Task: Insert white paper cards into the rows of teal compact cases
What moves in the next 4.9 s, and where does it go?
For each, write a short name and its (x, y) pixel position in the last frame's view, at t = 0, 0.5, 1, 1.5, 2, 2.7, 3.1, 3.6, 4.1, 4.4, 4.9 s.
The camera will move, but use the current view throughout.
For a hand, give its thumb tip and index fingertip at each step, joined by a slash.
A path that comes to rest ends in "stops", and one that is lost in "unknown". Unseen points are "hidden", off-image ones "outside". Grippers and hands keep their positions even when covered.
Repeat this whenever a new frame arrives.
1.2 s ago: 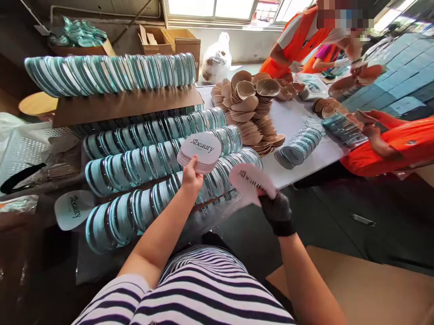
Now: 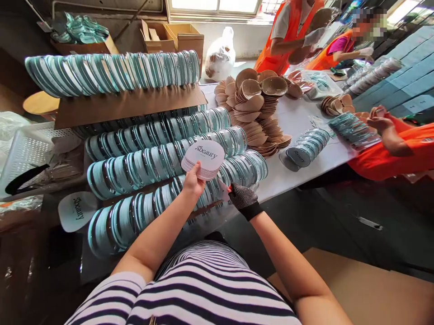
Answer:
stack of white Sbeauty paper cards: (203, 158) (204, 158) (197, 169) (182, 159) (183, 160) (188, 162) (178, 174) (170, 164) stops
white Sbeauty paper card: hidden hidden (209, 159) (234, 201) (209, 189) hidden hidden hidden hidden hidden hidden
white Sbeauty paper card: hidden hidden hidden hidden hidden hidden (190, 166) (204, 219) (196, 197) hidden hidden
left hand: (200, 162)/(199, 158) (200, 163)/(198, 159) (204, 168)/(198, 162) (180, 163)/(178, 158) (180, 165)/(178, 160) (185, 167)/(182, 161) (185, 175)/(182, 169) (166, 168)/(162, 163) (166, 170)/(162, 164) stops
right hand: (228, 188)/(228, 189) (220, 191)/(217, 190) (225, 163)/(225, 150) (242, 205)/(242, 200) (212, 197)/(216, 196) (205, 197)/(206, 203) (199, 172)/(200, 157) (213, 223)/(211, 212) (201, 202)/(203, 202) (196, 201)/(197, 202) (197, 174)/(196, 164)

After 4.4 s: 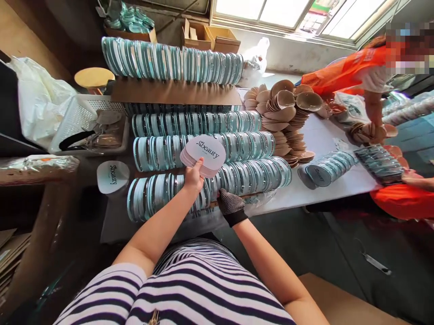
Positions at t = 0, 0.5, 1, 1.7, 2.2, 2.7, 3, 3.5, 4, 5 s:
stack of white Sbeauty paper cards: (203, 154) (206, 155) (196, 161) (190, 157) (193, 159) (181, 159) (172, 156) (171, 155) (172, 157) (146, 156)
white Sbeauty paper card: hidden hidden (238, 168) (203, 195) hidden hidden hidden hidden hidden hidden
white Sbeauty paper card: hidden hidden hidden hidden hidden (218, 162) (197, 221) (186, 196) hidden hidden
left hand: (202, 158)/(199, 153) (207, 158)/(200, 153) (195, 165)/(189, 158) (187, 161)/(183, 154) (193, 161)/(187, 155) (180, 162)/(177, 156) (169, 159)/(164, 151) (168, 158)/(164, 151) (170, 159)/(167, 153) (141, 159)/(137, 152)
right hand: (219, 193)/(219, 195) (230, 167)/(228, 159) (238, 182)/(237, 181) (209, 203)/(209, 204) (211, 181)/(210, 186) (217, 178)/(218, 176) (202, 232)/(201, 224) (189, 206)/(192, 206) (177, 203)/(177, 196) (174, 226)/(171, 209)

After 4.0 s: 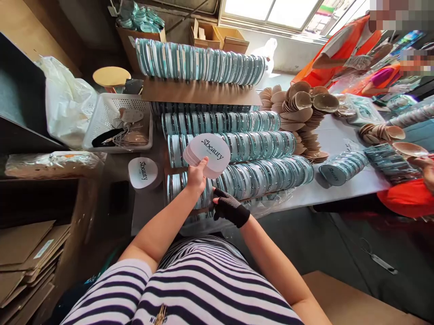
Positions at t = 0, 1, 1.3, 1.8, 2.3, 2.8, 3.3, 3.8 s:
stack of white Sbeauty paper cards: (207, 154) (183, 154) (181, 156) (179, 155) (181, 153) (165, 155) (165, 159) (158, 161)
white Sbeauty paper card: hidden (207, 209) (199, 194) hidden hidden hidden hidden hidden
white Sbeauty paper card: hidden hidden hidden hidden hidden (208, 187) (190, 203) hidden
left hand: (208, 157)/(202, 151) (180, 157)/(174, 150) (179, 158)/(173, 151) (177, 158)/(171, 152) (182, 158)/(175, 153) (166, 158)/(162, 155) (163, 161)/(160, 158) (154, 163)/(153, 161)
right hand: (211, 199)/(207, 192) (215, 219)/(208, 204) (199, 200)/(203, 197) (202, 202)/(200, 200) (213, 158)/(216, 145) (210, 196)/(212, 183) (189, 205)/(194, 203) (188, 204)/(189, 205)

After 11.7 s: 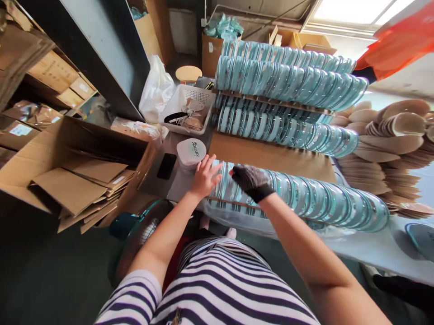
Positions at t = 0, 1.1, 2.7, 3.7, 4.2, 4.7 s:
left hand: (222, 175)/(223, 164) (223, 174)/(224, 166) (240, 188)/(243, 173) (257, 197)/(263, 179) (257, 196)/(262, 178) (275, 199)/(279, 180)
right hand: (230, 175)/(230, 178) (227, 169)/(227, 168) (243, 171)/(241, 169) (259, 173)/(258, 169) (257, 209)/(254, 207) (284, 177)/(283, 176)

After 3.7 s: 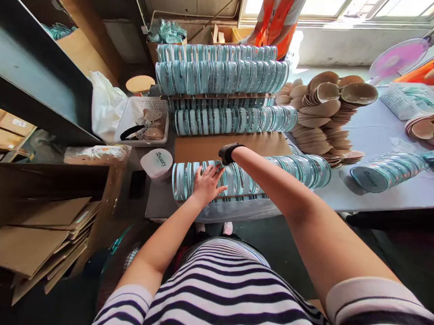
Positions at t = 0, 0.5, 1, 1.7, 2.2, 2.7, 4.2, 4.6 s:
left hand: (225, 186)/(225, 169) (225, 186)/(224, 168) (240, 184)/(239, 166) (240, 184)/(239, 167) (243, 185)/(243, 168) (252, 186)/(253, 168) (270, 183)/(267, 165) (269, 183)/(267, 165)
right hand: (223, 164)/(222, 161) (229, 198)/(228, 196) (244, 161)/(244, 160) (245, 180)/(244, 179) (252, 186)/(248, 182) (253, 160)/(250, 159) (269, 163)/(266, 162) (269, 198)/(264, 198)

